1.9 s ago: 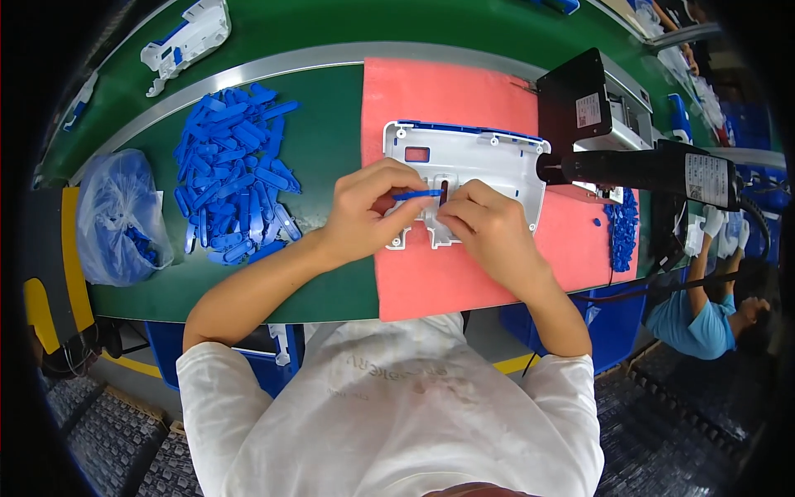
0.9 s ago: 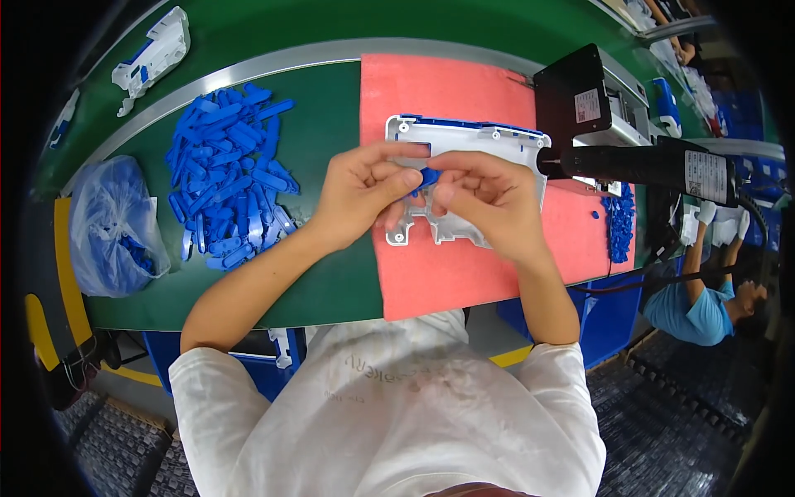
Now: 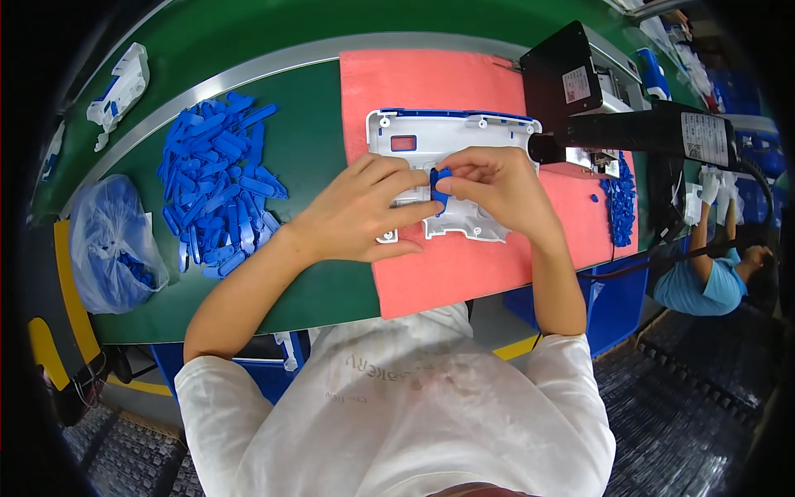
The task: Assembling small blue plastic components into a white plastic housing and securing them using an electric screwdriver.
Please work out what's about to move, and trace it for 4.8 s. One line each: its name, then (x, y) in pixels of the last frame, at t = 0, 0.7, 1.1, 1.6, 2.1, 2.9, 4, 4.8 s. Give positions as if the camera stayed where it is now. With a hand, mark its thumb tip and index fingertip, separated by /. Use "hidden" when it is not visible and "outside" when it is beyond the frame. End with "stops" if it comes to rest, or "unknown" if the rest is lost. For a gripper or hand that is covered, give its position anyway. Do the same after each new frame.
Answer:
black electric screwdriver: (640, 134) (640, 134) (640, 134) (640, 134) (640, 134) (710, 209) (560, 138) (545, 140)
left hand: (407, 249)/(433, 210) (404, 235)/(432, 208) (402, 233)/(433, 206) (401, 232)/(432, 203) (398, 228)/(429, 201) (403, 228)/(431, 204) (419, 234)/(440, 205) (421, 236)/(441, 206)
right hand: (445, 185)/(444, 172) (443, 179)/(448, 169) (442, 177)/(444, 171) (447, 190)/(446, 172) (516, 176)/(538, 160) (681, 156)/(715, 163) (492, 104)/(581, 58) (483, 107)/(563, 66)

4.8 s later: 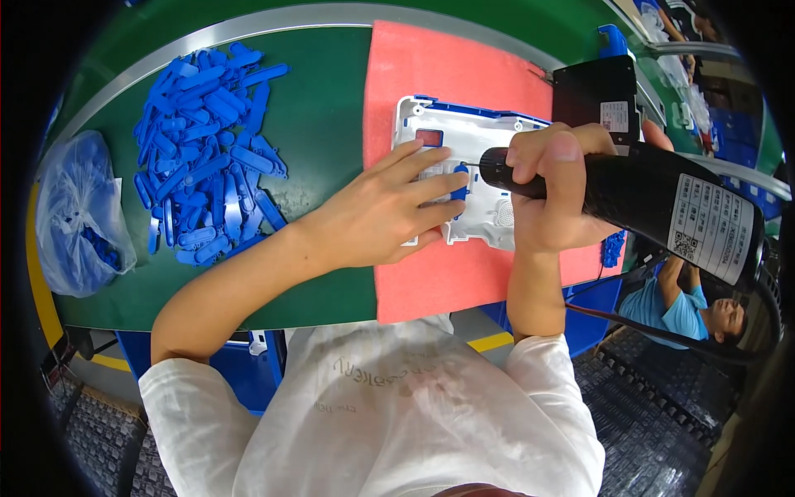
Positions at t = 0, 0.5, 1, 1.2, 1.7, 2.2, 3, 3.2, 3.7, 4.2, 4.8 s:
flat blue plastic strip: (460, 188) (458, 186) (458, 188) (449, 190) (442, 189) (449, 188) (454, 188) (455, 188) (454, 187) (447, 188) (444, 188)
black electric screwdriver: (634, 195) (624, 185) (666, 229) (709, 282) (696, 229) (694, 235) (633, 233) (629, 227) (641, 239) (735, 256) (695, 245)
left hand: (429, 237)/(456, 209) (426, 236)/(456, 207) (422, 230)/(456, 207) (411, 226)/(448, 205) (404, 223)/(441, 204) (415, 226)/(446, 206) (424, 232)/(446, 207) (424, 234)/(445, 207) (420, 228)/(447, 206) (411, 226)/(443, 206) (408, 225)/(441, 204)
right hand: (557, 129)/(634, 110) (534, 127)/(619, 105) (634, 172)/(676, 165) (720, 256)/(733, 259) (682, 195)/(708, 195) (687, 198)/(716, 209) (574, 181)/(639, 154) (563, 176)/(627, 150) (583, 190)/(670, 167) (739, 216)/(743, 223) (677, 207)/(713, 211)

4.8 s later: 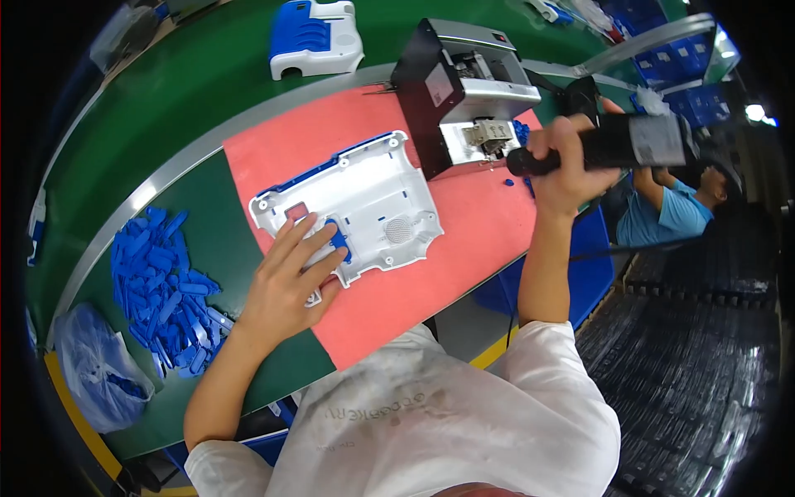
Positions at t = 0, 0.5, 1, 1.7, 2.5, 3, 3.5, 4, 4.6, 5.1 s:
white plastic housing with blue trim: (350, 209) (369, 207) (378, 201) (374, 204) (355, 207) (374, 199) (376, 199) (365, 201) (355, 204) (362, 201)
flat blue plastic strip: (338, 240) (367, 227) (374, 223) (370, 224) (345, 234) (371, 222) (371, 226) (366, 229) (343, 232) (361, 219)
black electric screwdriver: (609, 144) (504, 195) (488, 190) (490, 218) (603, 141) (470, 157) (469, 194) (463, 192) (601, 129) (496, 200)
left hand: (326, 282)/(339, 254) (338, 283)/(348, 252) (343, 282)/(347, 253) (343, 281)/(351, 253) (333, 283)/(340, 252) (346, 284)/(340, 231) (343, 283)/(334, 234) (345, 285)/(340, 232) (339, 288)/(343, 251) (349, 286)/(354, 246)
right hand: (558, 121)/(606, 95) (379, 200)/(448, 115) (364, 200)/(412, 148) (360, 227)/(384, 185) (555, 118)/(597, 92) (340, 189)/(385, 96) (340, 213)/(349, 156) (341, 222)/(354, 177) (555, 103)/(594, 86) (370, 228)/(423, 139)

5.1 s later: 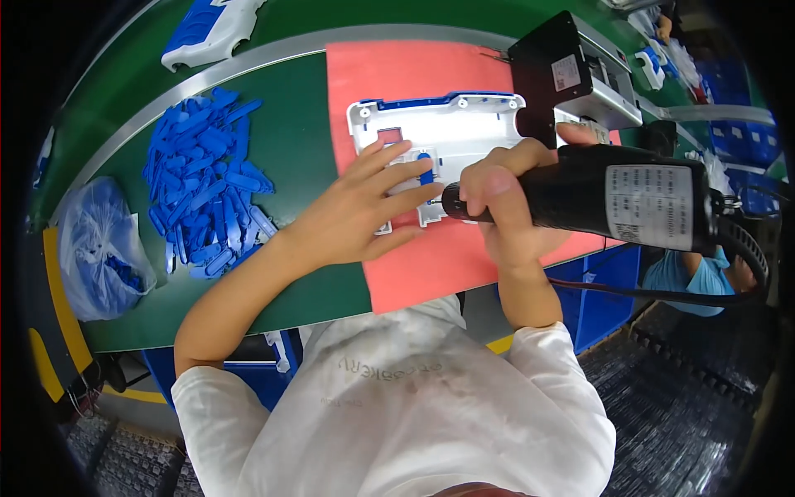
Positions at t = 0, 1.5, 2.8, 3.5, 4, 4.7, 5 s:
white plastic housing with blue trim: (434, 157) (458, 159) outside stops
flat blue plastic strip: (426, 174) (426, 158) (261, 2) stops
black electric screwdriver: (590, 195) (688, 270) (658, 122) stops
white plastic housing with blue trim: (214, 30) (214, 30) (133, 31) (449, 162) (435, 170) stops
small blue plastic button: hidden hidden hidden (516, 219) (406, 168) (415, 171) hidden
flat blue plastic strip: hidden hidden hidden hidden hidden (276, 162) (369, 188)
left hand: (414, 229)/(435, 191) (414, 212)/(420, 184) unknown
right hand: (484, 172)/(566, 113) (692, 261)/(734, 222) (596, 198)/(607, 185) (519, 230)/(520, 211) (414, 171)/(409, 161) (414, 149)/(406, 129) (385, 214)/(355, 168)

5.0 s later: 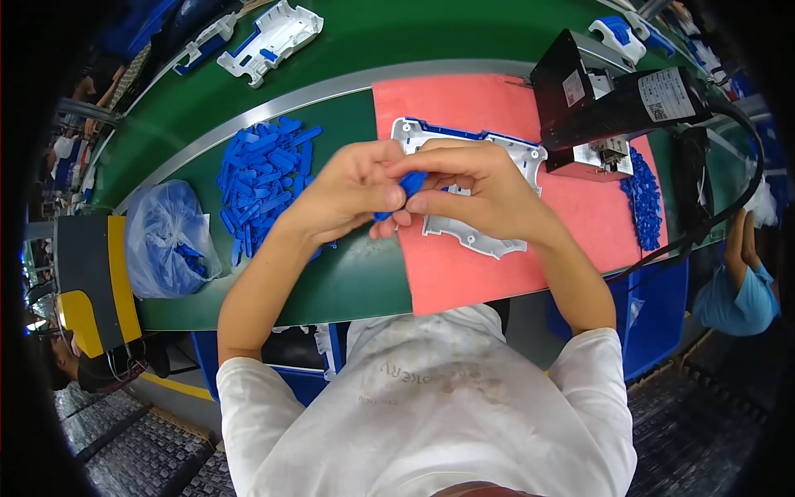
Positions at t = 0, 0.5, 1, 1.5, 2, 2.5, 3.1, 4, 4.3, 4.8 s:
black electric screwdriver: (630, 107) (630, 107) (630, 107) (630, 107) (725, 238) (699, 173) (706, 176) (632, 143) (540, 105) (529, 103)
flat blue plastic strip: (401, 194) (439, 195) (443, 197) (442, 199) (440, 199) (452, 191) (456, 192) (464, 191) (464, 185) (464, 184)
left hand: (405, 193)/(406, 181) (421, 241)/(426, 201) (425, 243)/(442, 211) (422, 238)/(438, 210) (420, 236)/(438, 210) (443, 228)/(453, 195) (441, 230)/(456, 198) (446, 231)/(461, 199) (451, 225)/(462, 196) (452, 223)/(462, 198)
right hand: (415, 215)/(390, 178) (446, 193)/(438, 175) (447, 197)/(439, 182) (462, 175)/(467, 154) (728, 197)/(761, 205) (654, 139)/(691, 129) (679, 136)/(709, 138) (589, 117)/(636, 80) (484, 108)/(530, 62) (475, 109)/(513, 66)

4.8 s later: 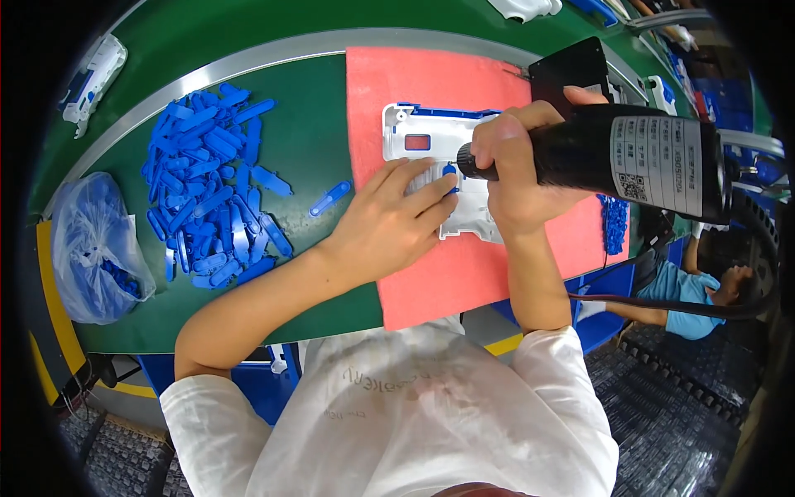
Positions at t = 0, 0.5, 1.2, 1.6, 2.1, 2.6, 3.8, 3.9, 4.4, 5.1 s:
black electric screwdriver: (596, 154) (590, 135) (700, 221) (643, 228) (613, 203) (606, 217) (698, 240) (699, 250) (699, 231) (729, 204)
left hand: (430, 227)/(446, 201) (430, 230)/(449, 204) (424, 230)/(445, 198) (439, 242)/(466, 185) (437, 243)/(457, 192) (440, 240)/(457, 185) (430, 236)/(450, 191) stops
right hand: (505, 117)/(572, 81) (486, 117)/(550, 82) (679, 183)/(708, 182) (571, 186)/(649, 146) (510, 165)/(585, 129) (486, 176)/(546, 157) (679, 201)/(710, 200) (684, 206)/(717, 207) (678, 194)/(705, 189) (725, 164)/(746, 185)

